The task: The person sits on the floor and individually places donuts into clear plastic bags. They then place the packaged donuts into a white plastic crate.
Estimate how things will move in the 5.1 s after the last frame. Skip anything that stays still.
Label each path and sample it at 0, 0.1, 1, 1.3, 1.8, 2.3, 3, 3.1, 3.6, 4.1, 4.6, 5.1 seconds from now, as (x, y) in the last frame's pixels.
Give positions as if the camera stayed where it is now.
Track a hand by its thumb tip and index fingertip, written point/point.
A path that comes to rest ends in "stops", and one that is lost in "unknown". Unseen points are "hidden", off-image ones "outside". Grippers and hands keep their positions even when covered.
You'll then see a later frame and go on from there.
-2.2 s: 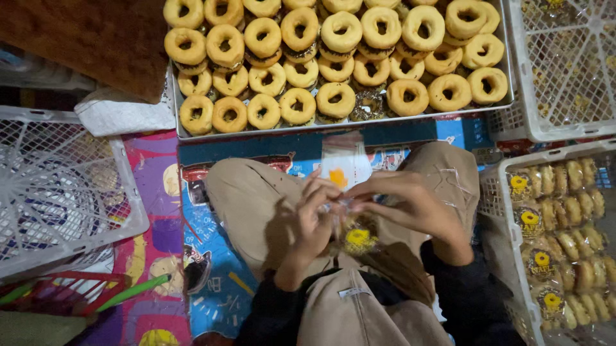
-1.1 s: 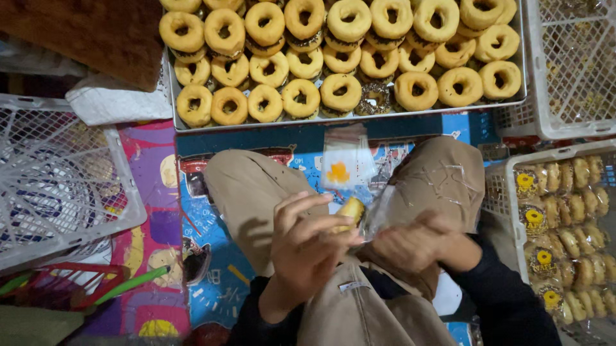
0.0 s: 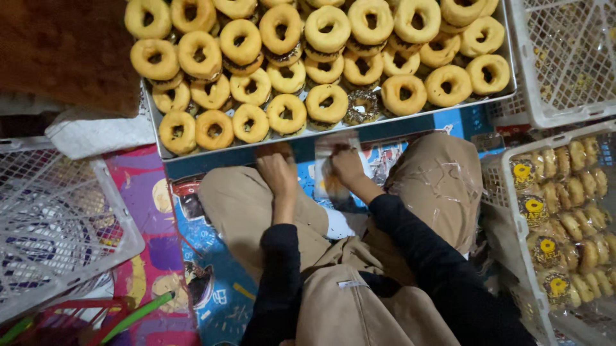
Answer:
bagged sprinkle donut: (273, 154) (268, 158) (268, 158) (268, 158) (268, 158) (268, 158) (268, 158) (268, 158) (268, 158) (271, 151) (395, 203) (555, 270)
chocolate sprinkle donut: (403, 94) (403, 94) (395, 85) (340, 192) (284, 172) (349, 244) (303, 245) (303, 240) (261, 219) (351, 202) (444, 198) (534, 273)
clear plastic bag with yellow logo: hidden (339, 165) (289, 174) (304, 179) (289, 177) (349, 243) (302, 251) (302, 244) (260, 221) (351, 202) (450, 197) (549, 275)
left hand: (288, 156)/(283, 159) (304, 152)/(291, 149) (264, 168)/(278, 160) (284, 169)/(295, 156) (288, 181)/(299, 145) (321, 210)/(328, 199) (288, 220)/(289, 217) (279, 206)/(279, 209) (243, 224)/(224, 223) (288, 150)/(274, 139) (390, 195)/(395, 194) (524, 245)/(513, 213)
right hand: (335, 159)/(337, 160) (333, 171)/(334, 169) (381, 98)/(410, 77) (345, 211)/(353, 177) (326, 195)/(327, 178) (350, 224)/(339, 209) (421, 168)/(425, 147) (372, 202)/(366, 179) (288, 224)/(293, 215) (349, 188)/(345, 175) (448, 196)/(460, 175) (579, 274)/(582, 269)

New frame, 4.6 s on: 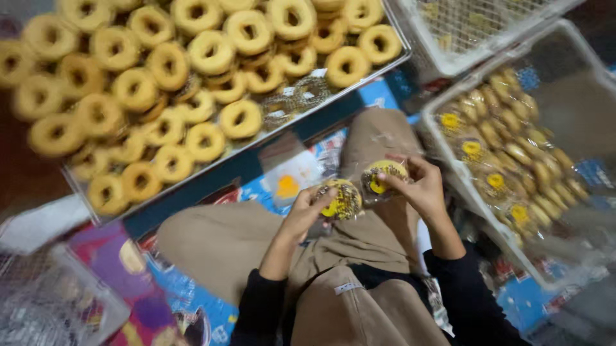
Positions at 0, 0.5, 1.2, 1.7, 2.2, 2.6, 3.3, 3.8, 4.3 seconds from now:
bagged sprinkle donut: (339, 200) (502, 214) (531, 250) hidden hidden hidden hidden hidden hidden
chocolate sprinkle donut: (384, 179) (497, 220) (527, 251) hidden hidden hidden hidden hidden hidden
chocolate sprinkle donut: (346, 66) (346, 66) (346, 66) (346, 66) (346, 66) (346, 66) (346, 66) (346, 66) (327, 66)
clear plastic bag with yellow logo: (384, 179) (497, 220) (527, 251) hidden hidden hidden hidden hidden hidden
clear plastic bag with yellow logo: hidden hidden hidden hidden hidden hidden (273, 167) (323, 150) (241, 195)
left hand: (332, 194)/(339, 190) (459, 203)/(445, 174) (253, 201)/(268, 196) (205, 223)/(220, 215) (208, 224)/(224, 217) (217, 221)/(230, 215) (274, 191)/(260, 180) (309, 202)/(287, 174) (212, 196)/(225, 182)
right hand: (381, 178)/(387, 155) (519, 211)/(524, 204) (540, 247)/(554, 247) (536, 187)/(550, 185) (548, 191)/(551, 182) (553, 180)/(569, 167) (270, 180)/(273, 174) (316, 200)/(304, 168) (319, 102)/(326, 47)

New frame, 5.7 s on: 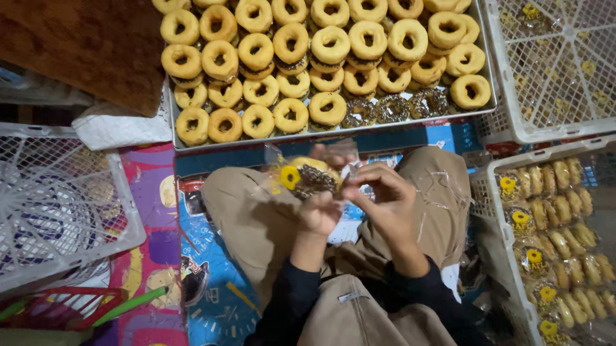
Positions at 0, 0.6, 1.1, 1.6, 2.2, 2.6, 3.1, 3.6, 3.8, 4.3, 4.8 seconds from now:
chocolate sprinkle donut: (313, 179) (367, 212) (323, 236) (272, 202) (300, 153) stops
chocolate sprinkle donut: (471, 92) (471, 92) (471, 92) (471, 92) (471, 92) (471, 92) (468, 84) (336, 174) (326, 176) (342, 162) (346, 155)
clear plastic bag with yellow logo: (306, 178) (369, 212) (322, 233) (272, 202) (300, 151) hidden hidden hidden hidden hidden hidden
clear plastic bag with yellow logo: hidden hidden hidden hidden (341, 168) (386, 160) (309, 170) (332, 166) (309, 168) (302, 167) (305, 165)
left hand: (326, 195)/(319, 146) (355, 249)/(355, 231) (314, 212)/(310, 207) (261, 195)/(256, 207) (325, 155)/(306, 149) (360, 172)/(356, 158) (294, 165)/(303, 162) (311, 166)/(319, 151) (286, 158)/(296, 143) (281, 163)/(284, 149) (283, 165)/(284, 155)
right hand: (346, 186)/(353, 172) (382, 235)/(369, 220) (436, 149)/(441, 145) (286, 196)/(289, 205) (343, 176)/(344, 170) (363, 196)/(368, 166) (460, 89)/(488, 70) (343, 189)/(355, 165) (336, 186)/(342, 156) (345, 176)/(348, 153) (348, 168)/(353, 143)

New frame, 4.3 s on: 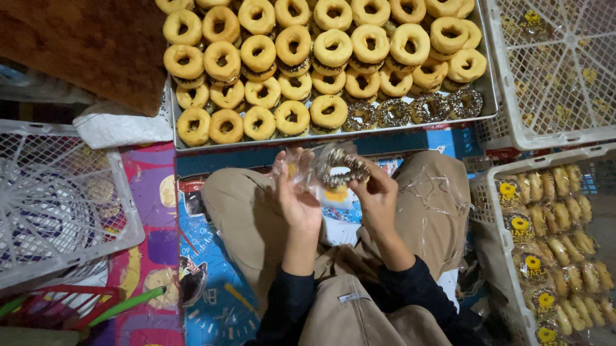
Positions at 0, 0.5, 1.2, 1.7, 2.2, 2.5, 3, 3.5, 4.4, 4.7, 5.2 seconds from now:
chocolate sprinkle donut: (343, 168) (347, 162) (305, 167) (333, 177) (370, 200) (362, 214) (290, 213) (277, 184) (297, 155) stops
chocolate sprinkle donut: (328, 111) (328, 111) (328, 111) (328, 111) (328, 111) (328, 111) (328, 111) (328, 111) (328, 111) (319, 110) (327, 195)
clear plastic bag with yellow logo: (303, 173) (306, 171) (310, 170) (332, 179) (369, 202) (362, 214) (290, 208) (278, 188) hidden hidden hidden
clear plastic bag with yellow logo: hidden hidden hidden hidden hidden hidden hidden hidden (323, 187) (263, 194) (285, 185)
left hand: (282, 168)/(285, 154) (283, 170)/(285, 160) (302, 170)/(305, 139) (322, 186)/(330, 170) (357, 225)/(358, 219) (352, 230)/(345, 219) (270, 179)/(266, 181) (263, 191)/(259, 198) (298, 181)/(307, 172) (235, 188)/(244, 179) (260, 172)/(270, 156)
right hand: (346, 183)/(350, 160) (350, 175)/(355, 151) (328, 182)/(326, 169) (343, 196)/(363, 189) (386, 221)/(373, 207) (360, 238)/(356, 235) (320, 217)/(311, 178) (316, 189)/(324, 192) (325, 223)/(318, 185) (327, 110)/(318, 90) (325, 214)/(354, 151)

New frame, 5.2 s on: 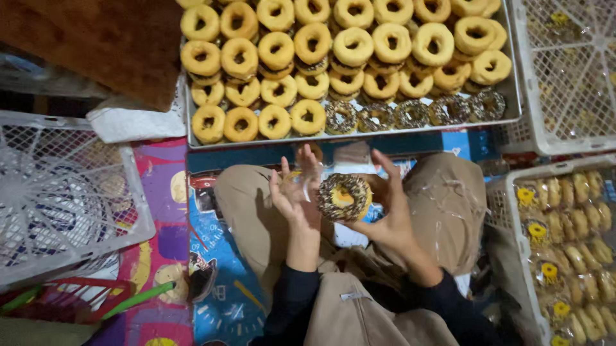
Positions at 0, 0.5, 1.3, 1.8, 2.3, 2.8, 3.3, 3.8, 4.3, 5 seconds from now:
chocolate sprinkle donut: (345, 197) (316, 185) (358, 215) (318, 222) (290, 205) (294, 160) hidden hidden hidden hidden
chocolate sprinkle donut: (308, 117) (308, 117) (308, 117) (308, 117) (308, 117) (308, 117) (308, 117) (306, 115) (333, 198) (305, 188)
clear plastic bag with yellow logo: (298, 185) (310, 181) (358, 219) (318, 223) (290, 208) (294, 160) hidden hidden hidden hidden
clear plastic bag with yellow logo: hidden hidden hidden hidden hidden (350, 178) (352, 186) (263, 186) (300, 188) (305, 188)
left hand: (274, 171)/(284, 155) (303, 180)/(306, 148) (346, 228)/(343, 224) (304, 199)/(305, 196) (277, 203)/(273, 213) (306, 160)/(297, 155) (314, 205)/(318, 179) (238, 184)/(249, 179) (280, 184)/(286, 173) (292, 185)/(283, 153)
right hand: (342, 217)/(374, 153) (330, 205)/(352, 149) (383, 222)/(372, 199) (438, 175)/(443, 145) (305, 210)/(307, 219) (352, 185)/(353, 187) (342, 209)/(344, 178) (301, 133)/(321, 107) (330, 214)/(337, 185) (328, 208)/(329, 170)

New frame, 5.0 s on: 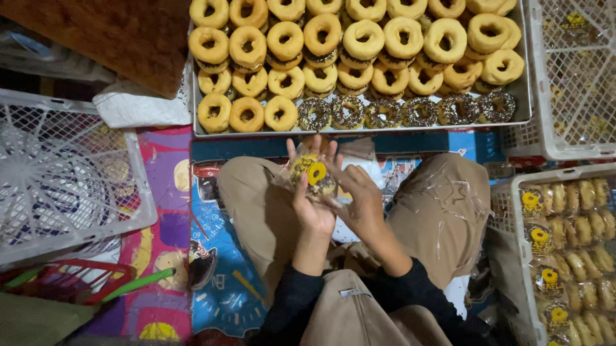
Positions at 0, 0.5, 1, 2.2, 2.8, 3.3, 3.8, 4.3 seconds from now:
chocolate sprinkle donut: hidden hidden hidden hidden (324, 143) (324, 143) (324, 141) (383, 172)
chocolate sprinkle donut: (318, 147) (318, 147) (318, 147) (318, 147) (355, 177) (478, 203) (562, 187) (572, 196)
chocolate sprinkle donut: (312, 177) (354, 233) (370, 198) (336, 198) (406, 185) (482, 206) (561, 187) (572, 196)
clear plastic bag with yellow logo: (312, 177) (352, 226) (367, 201) (334, 199) (405, 186) (480, 207) (561, 187) (572, 196)
left hand: (299, 173)/(291, 142) (333, 194)/(334, 185) (360, 212)/(356, 207) (313, 183)/(305, 174) (341, 167)/(336, 162) (463, 203)/(457, 179) (338, 171)/(329, 153) (387, 185)/(374, 149)
right hand: (333, 198)/(336, 160) (363, 216)/(353, 202) (370, 235)/(365, 224) (337, 203)/(334, 189) (417, 183)/(419, 175) (486, 204)/(509, 195) (589, 186)/(572, 201) (536, 231)/(572, 215)

